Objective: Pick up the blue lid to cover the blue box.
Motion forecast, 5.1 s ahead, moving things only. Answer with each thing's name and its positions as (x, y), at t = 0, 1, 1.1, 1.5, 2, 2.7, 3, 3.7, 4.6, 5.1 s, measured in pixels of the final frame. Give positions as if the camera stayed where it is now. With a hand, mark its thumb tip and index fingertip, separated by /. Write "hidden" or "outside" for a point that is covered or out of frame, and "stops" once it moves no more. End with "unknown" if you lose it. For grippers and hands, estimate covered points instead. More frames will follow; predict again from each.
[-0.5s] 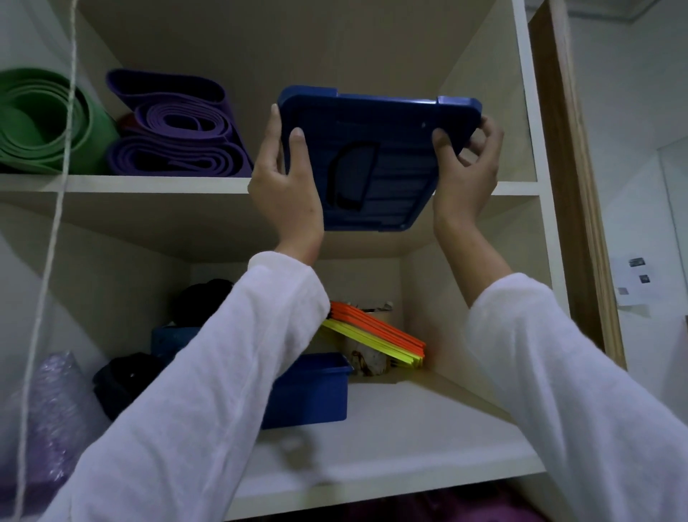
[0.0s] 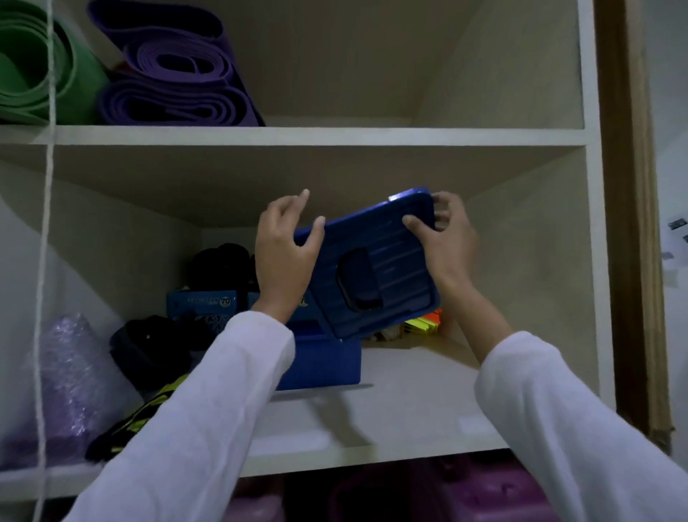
blue plastic lid with handle: (368, 267) (323, 290) (313, 297) (312, 316) (316, 326) stops
left hand: (319, 217)/(303, 190) (266, 261)/(269, 264) (253, 282)/(260, 289) (262, 316)/(255, 315) (268, 325)/(264, 328) (270, 324)/(265, 327) (271, 329)/(264, 331) (273, 331)/(262, 332) stops
right hand: (409, 211)/(426, 196) (368, 284)/(369, 291) (358, 299)/(356, 304) (356, 309)/(362, 314) (359, 320)/(366, 321) (357, 321)/(362, 327) (354, 322)/(360, 328) (360, 322)/(363, 328) (354, 329)/(354, 329) (354, 329)/(354, 329)

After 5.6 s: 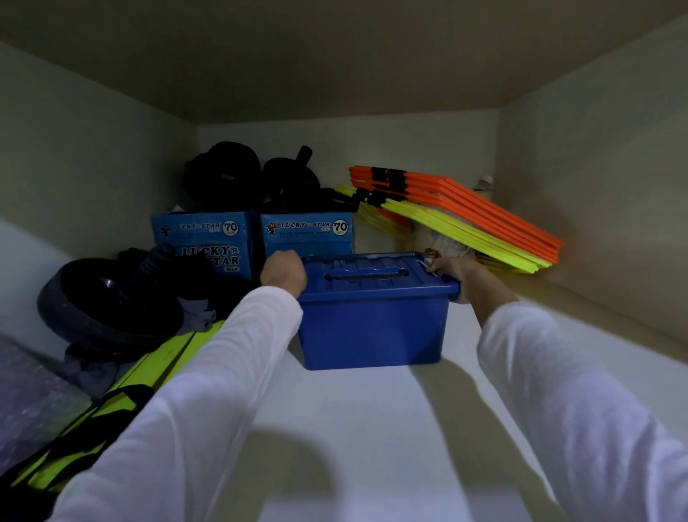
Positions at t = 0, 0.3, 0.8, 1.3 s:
left hand: (294, 272)/(288, 268) (294, 270)/(296, 273) stops

